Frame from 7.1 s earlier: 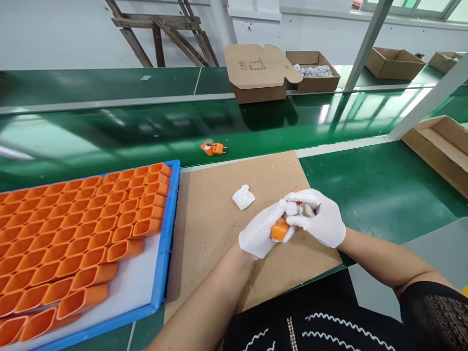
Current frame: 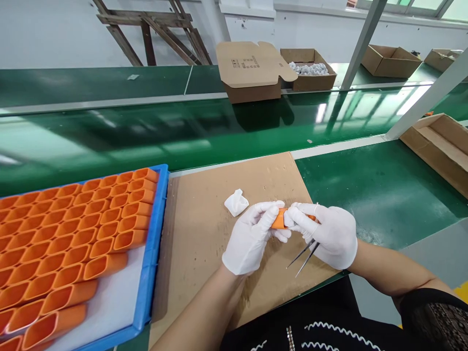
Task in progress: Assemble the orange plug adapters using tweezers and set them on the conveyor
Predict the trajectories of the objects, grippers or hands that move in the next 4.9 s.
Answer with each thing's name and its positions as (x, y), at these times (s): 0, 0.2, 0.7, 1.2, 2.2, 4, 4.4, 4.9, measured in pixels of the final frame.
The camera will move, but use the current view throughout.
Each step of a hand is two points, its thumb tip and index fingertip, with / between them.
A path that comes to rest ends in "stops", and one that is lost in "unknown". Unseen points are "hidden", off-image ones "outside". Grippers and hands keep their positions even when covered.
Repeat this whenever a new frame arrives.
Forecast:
metal tweezers: (306, 254) (303, 253) (295, 252) (318, 195) (323, 230) (286, 208) stops
orange plug cap with wired circuit board: (298, 218) (299, 218) (294, 213) (301, 231) (293, 228) (291, 225) (290, 223) (280, 234)
left hand: (282, 207)/(283, 208) (283, 205)/(284, 207) (278, 199)/(281, 208) (284, 210)/(290, 210) (278, 197)/(282, 212) (274, 197)/(284, 207) (272, 197)/(281, 206) (278, 200)/(279, 216)
right hand: (300, 220)/(284, 220) (304, 221)/(286, 216) (289, 231)/(277, 204) (289, 223)/(290, 205) (300, 224)/(278, 206) (295, 210)/(289, 208) (302, 209)/(294, 209) (299, 211)/(290, 210)

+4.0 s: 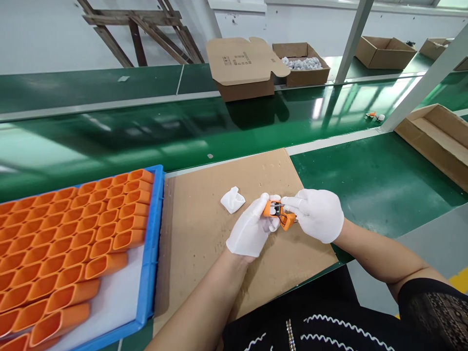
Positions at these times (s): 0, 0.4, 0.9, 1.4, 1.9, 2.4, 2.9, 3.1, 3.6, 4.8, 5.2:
metal tweezers: (282, 203) (283, 202) (280, 204) (286, 207) (282, 205) (282, 206) (284, 207) (296, 201) (304, 186) hidden (293, 134)
orange adapter shell: (271, 209) (272, 208) (271, 212) (274, 212) (274, 214) (275, 213) (276, 213) (277, 209) (285, 204) hidden (250, 146)
orange plug cap with wired circuit board: (286, 219) (286, 218) (276, 227) (280, 229) (281, 230) (281, 229) (286, 228) (288, 222) (300, 208) hidden (249, 145)
orange adapter shell: (129, 239) (129, 239) (129, 239) (129, 239) (129, 239) (129, 239) (129, 239) (129, 239) (129, 239) hidden (112, 237)
orange plug cap with wired circuit board: (375, 117) (375, 117) (375, 117) (375, 117) (375, 117) (375, 117) (375, 117) (375, 117) (375, 117) (375, 117) (257, 144)
left hand: (268, 192)/(279, 202) (267, 193)/(276, 202) (273, 195)/(274, 211) (277, 195)/(275, 211) (277, 193)/(275, 215) (277, 195)/(275, 215) (275, 194)/(282, 215) (273, 193)/(284, 206) (274, 196)/(285, 203) (164, 245)/(165, 239) (132, 240)/(134, 244)
right hand: (290, 204)/(285, 203) (297, 203)/(289, 203) (294, 206)/(285, 205) (293, 211)/(280, 205) (293, 207)/(286, 205) (295, 209)/(284, 205) (295, 210)/(287, 208) (291, 202)/(287, 199) (284, 199)/(283, 203) (316, 126)/(329, 126) (288, 139)/(295, 135)

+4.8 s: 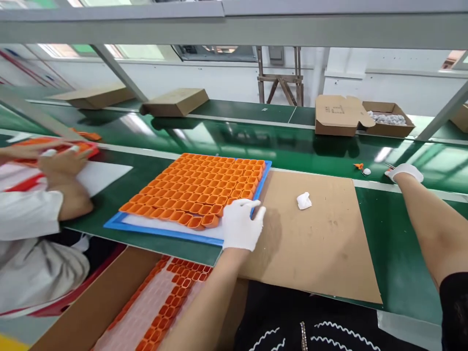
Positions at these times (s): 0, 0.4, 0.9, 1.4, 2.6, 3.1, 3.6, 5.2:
metal tweezers: hidden (360, 169) (360, 188) (359, 220) (365, 232) (368, 227) (366, 227) (378, 222)
orange adapter shell: hidden (246, 191) (307, 225) (325, 230) (334, 225) (334, 230) (335, 230) (337, 218)
orange plug cap with wired circuit board: (362, 169) (354, 167) (349, 184) (340, 211) (341, 208) (345, 220) (350, 222) (357, 226)
left hand: (264, 207)/(263, 204) (257, 196)/(257, 199) (330, 209)/(325, 211) (347, 216)/(344, 220) (348, 208)/(341, 226) (347, 208)/(345, 229) (344, 206)/(345, 230) (348, 227)/(347, 207)
right hand: (386, 170)/(400, 173) (355, 172)/(361, 171) unknown

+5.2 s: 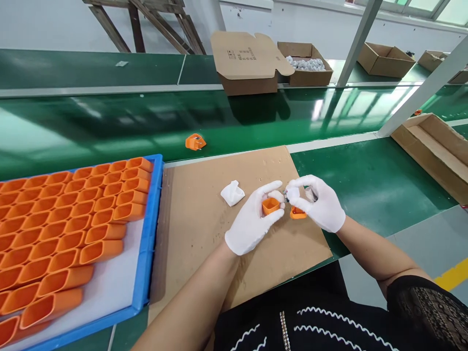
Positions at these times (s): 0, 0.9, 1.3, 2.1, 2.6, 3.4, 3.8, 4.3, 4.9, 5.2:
metal tweezers: (313, 193) (313, 198) (315, 190) (321, 189) (323, 194) (309, 221) (307, 222) (296, 225) (311, 217) (311, 213)
orange adapter shell: (271, 206) (268, 208) (272, 208) (271, 193) (264, 197) (271, 200) (272, 202) (279, 202) (278, 200) (281, 203)
orange plug cap with wired circuit board: (295, 205) (292, 199) (295, 192) (301, 185) (303, 189) (293, 204) (293, 206) (300, 204) (285, 195) (285, 196)
left hand: (287, 210)/(282, 185) (285, 205)/(282, 194) (286, 212)/(277, 184) (273, 195)/(280, 187) (264, 181)/(266, 203) (269, 184)/(275, 210) (272, 188)/(278, 208) (277, 191)/(282, 210) (271, 189)/(282, 206) (278, 194)/(288, 205)
right hand: (289, 197)/(291, 189) (288, 202)/(280, 194) (293, 191)/(289, 184) (293, 192)/(290, 183) (298, 191)/(293, 180) (297, 202)/(285, 196) (295, 205)/(284, 198) (293, 209)/(281, 195) (293, 201)/(283, 193) (291, 202)/(281, 195)

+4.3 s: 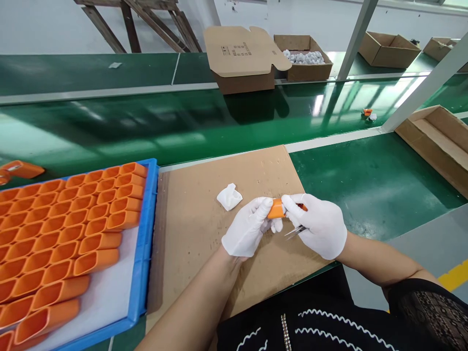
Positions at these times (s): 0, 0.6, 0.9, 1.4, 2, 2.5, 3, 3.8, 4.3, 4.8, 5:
metal tweezers: (295, 231) (310, 223) (310, 218) (311, 210) (311, 200) (304, 199) (306, 201) (303, 207) (303, 208) (302, 202) (301, 202)
orange plug cap with wired circuit board: (298, 209) (282, 200) (282, 200) (291, 202) (286, 192) (284, 193) stops
left hand: (273, 197)/(280, 214) (267, 194)/(279, 211) (274, 200)/(285, 210) (291, 220)/(288, 204) (285, 209)/(278, 196) (276, 207)/(273, 195) (276, 206)/(273, 196) (272, 209)/(274, 195) stops
right hand: (291, 214)/(278, 199) (290, 206)/(280, 197) (289, 206)/(279, 199) (287, 207)/(276, 203) (286, 204)/(290, 207) (282, 203)/(279, 197) (283, 205)/(278, 200) (286, 211)/(272, 207) (286, 213)/(271, 206) (285, 208)/(274, 202) (285, 208)/(272, 201)

